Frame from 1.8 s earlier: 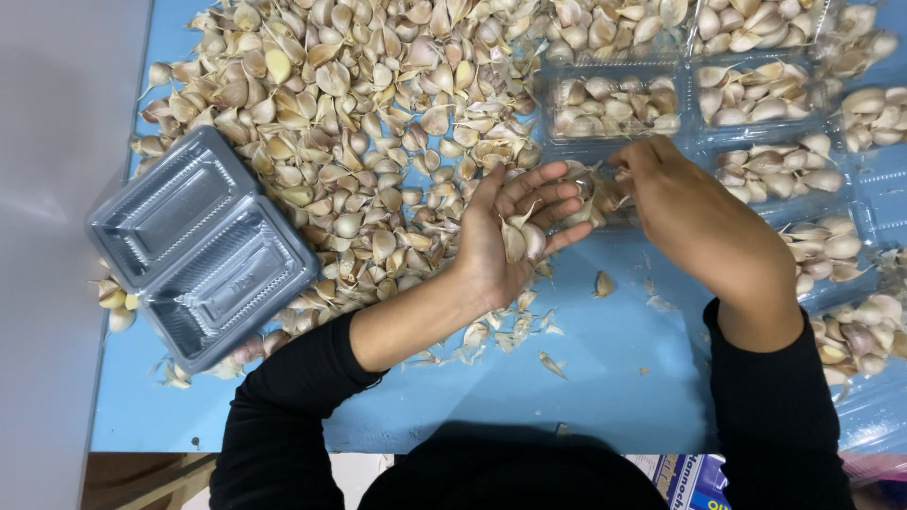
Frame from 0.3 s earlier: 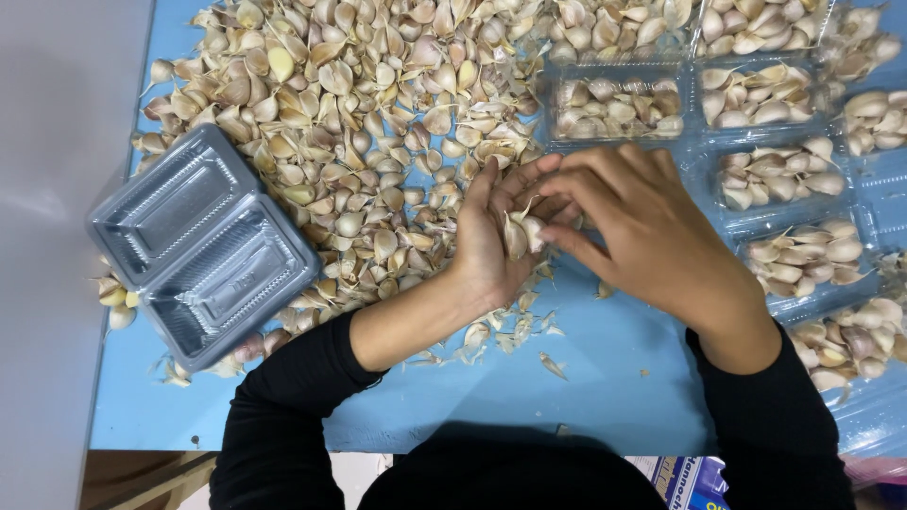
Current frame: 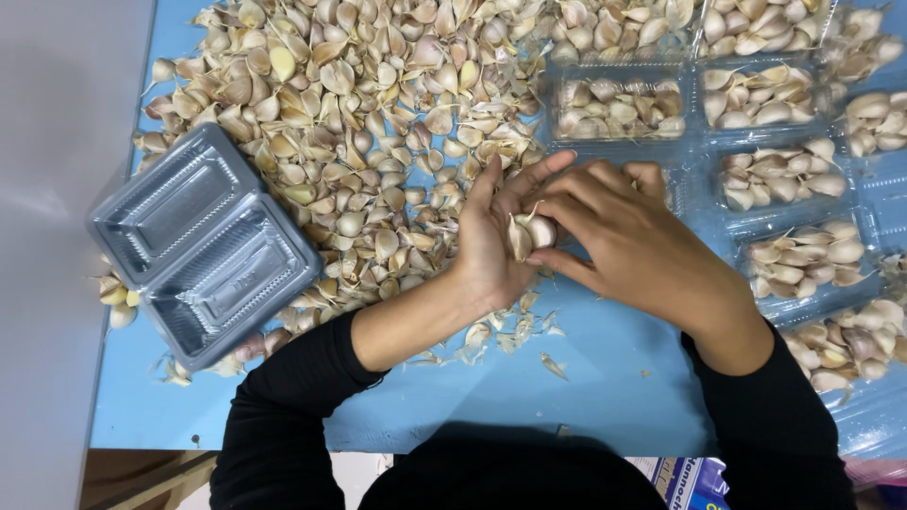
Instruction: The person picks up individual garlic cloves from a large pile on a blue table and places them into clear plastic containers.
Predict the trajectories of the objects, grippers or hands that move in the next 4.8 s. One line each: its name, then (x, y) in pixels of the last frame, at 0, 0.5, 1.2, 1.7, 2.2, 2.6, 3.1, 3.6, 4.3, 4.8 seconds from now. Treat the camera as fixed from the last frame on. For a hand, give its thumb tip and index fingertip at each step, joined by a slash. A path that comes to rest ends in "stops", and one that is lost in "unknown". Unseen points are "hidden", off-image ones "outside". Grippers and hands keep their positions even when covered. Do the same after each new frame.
plump white garlic clove: (540, 231) (630, 166) hidden hidden hidden hidden hidden hidden hidden hidden
beige garlic clove: (520, 239) (529, 231) (525, 233) (526, 233) (529, 236) (520, 242) (588, 207) (658, 170) hidden hidden
right hand: (534, 264)/(544, 216) (634, 202)/(638, 146) (651, 209)/(640, 215) (621, 224)/(634, 206) (537, 277)/(519, 204) (541, 256)/(522, 232) (584, 220)/(574, 202) (649, 187)/(659, 158) (637, 190)/(644, 199) (644, 178)/(636, 208)

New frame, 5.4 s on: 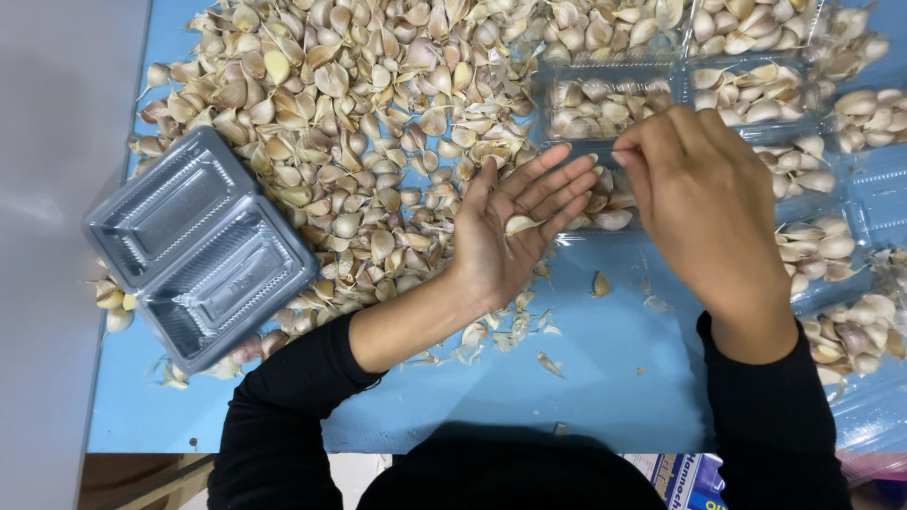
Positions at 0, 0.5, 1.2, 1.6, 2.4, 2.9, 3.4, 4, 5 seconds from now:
slender pale garlic clove: (520, 224) (524, 231) (637, 161) (628, 184) hidden hidden hidden hidden hidden
pinkish garlic clove: hidden hidden hidden hidden hidden hidden (457, 214) (420, 226) (345, 240)
left hand: (494, 156)/(569, 153) (504, 159)/(578, 157) (555, 216)/(534, 127) (541, 203)/(542, 140) (536, 244)/(562, 227) (397, 242)/(417, 220) (381, 233)/(404, 208) (342, 210)/(411, 190) (326, 210)/(358, 216)
right hand: (626, 147)/(636, 155) (539, 239)/(534, 226) (648, 165)/(651, 153) (659, 184)/(641, 188) (597, 247)/(594, 230) (477, 290)/(444, 224) (455, 226)/(447, 214) (419, 240)/(414, 210) (420, 266)/(408, 189)

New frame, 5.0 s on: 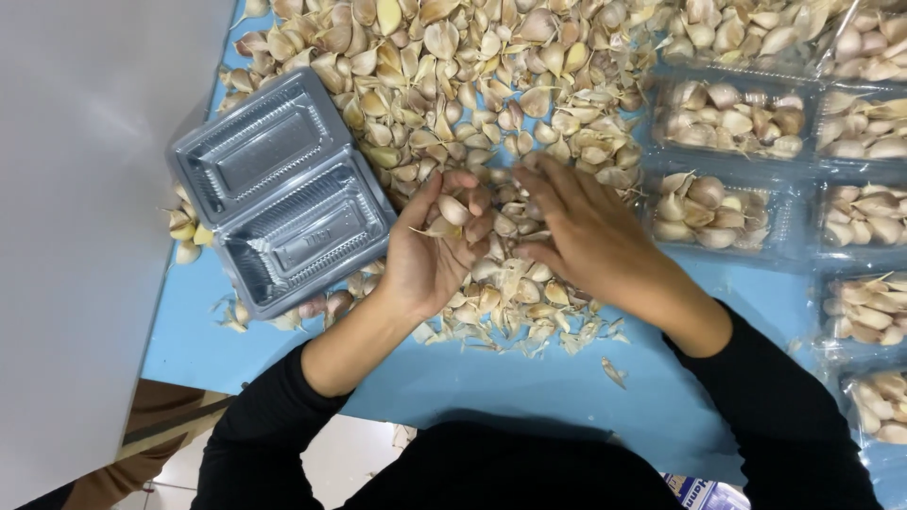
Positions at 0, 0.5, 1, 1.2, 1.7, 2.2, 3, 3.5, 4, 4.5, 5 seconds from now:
pinkish garlic clove: (452, 210) (451, 206) (459, 210) (463, 214) (481, 222) (497, 242) (499, 252) (491, 254) (462, 250) (463, 241) (468, 241)
yellowish garlic clove with stem: (445, 228) (444, 226) (448, 230) (452, 233) (467, 239) (480, 255) (477, 254) (472, 255) (459, 249) (445, 242) (448, 242)
pale pink garlic clove: hidden hidden (548, 194) (562, 208) (542, 228) (522, 249) (510, 237) (507, 238) (476, 229) stops
left hand: (438, 175)/(471, 187) (431, 175)/(468, 178) (438, 179)/(477, 182) (442, 182)/(481, 187) (463, 185)/(517, 177) (480, 199)/(519, 206) (495, 213)/(531, 196) (474, 201)/(524, 195) (474, 201)/(506, 184) (464, 192)/(498, 176) (465, 194)/(499, 178)
right hand: (514, 250)/(516, 167) (528, 229)/(518, 219) (545, 196)/(564, 195) (570, 204)/(571, 204) (539, 211)/(543, 224) (522, 244)/(495, 222) (543, 226)/(524, 222) (525, 229)/(527, 200) (519, 230)/(527, 162) (546, 217)/(532, 203) (534, 198)/(543, 188)

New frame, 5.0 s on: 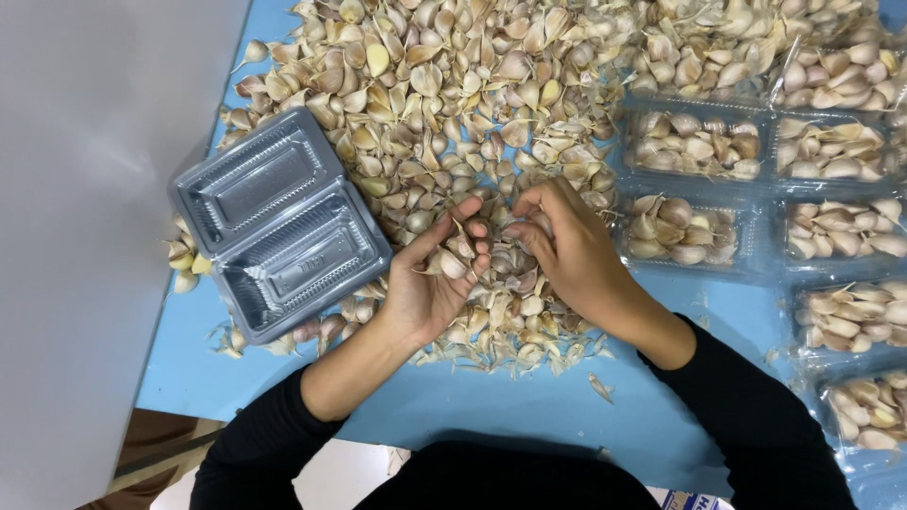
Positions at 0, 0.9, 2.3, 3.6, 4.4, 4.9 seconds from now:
pinkish garlic clove: (452, 264) (464, 262) (471, 277) (475, 273) (485, 280) (649, 261)
yellowish garlic clove with stem: (434, 265) (444, 264) (450, 273) (455, 271) hidden hidden
pale pink garlic clove: (461, 245) (475, 245) (478, 260) (486, 260) (504, 267) hidden
small garlic clove: (540, 222) (521, 220) (523, 221) (529, 214) hidden hidden
left hand: (448, 219)/(480, 203) (455, 224)/(489, 206) (467, 226)/(502, 211) (455, 228)/(499, 222) (491, 229)/(524, 232) (689, 216)/(699, 223)
right hand: (511, 221)/(519, 211) (523, 224)/(501, 196) (527, 228)/(516, 204) (529, 229)/(508, 185) (541, 261)/(523, 228) (687, 249)/(690, 209)

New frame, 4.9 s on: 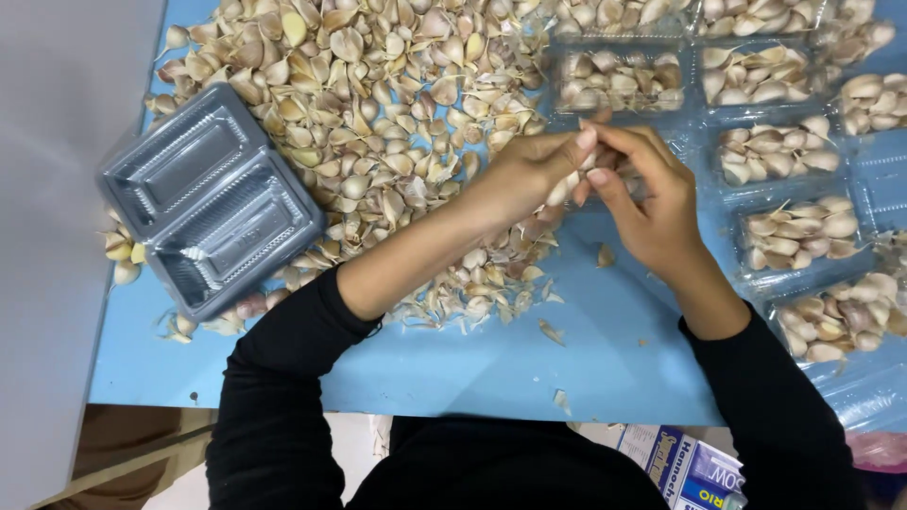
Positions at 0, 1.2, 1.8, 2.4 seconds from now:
pinkish garlic clove: (563, 188) (587, 117) (600, 122) (616, 154)
left hand: (586, 132)/(609, 146) (600, 96)/(632, 97) (608, 113)/(639, 106) (617, 133)/(640, 140)
right hand: (592, 168)/(590, 127) (652, 135)/(645, 120) (659, 120)/(662, 90) (633, 143)/(636, 122)

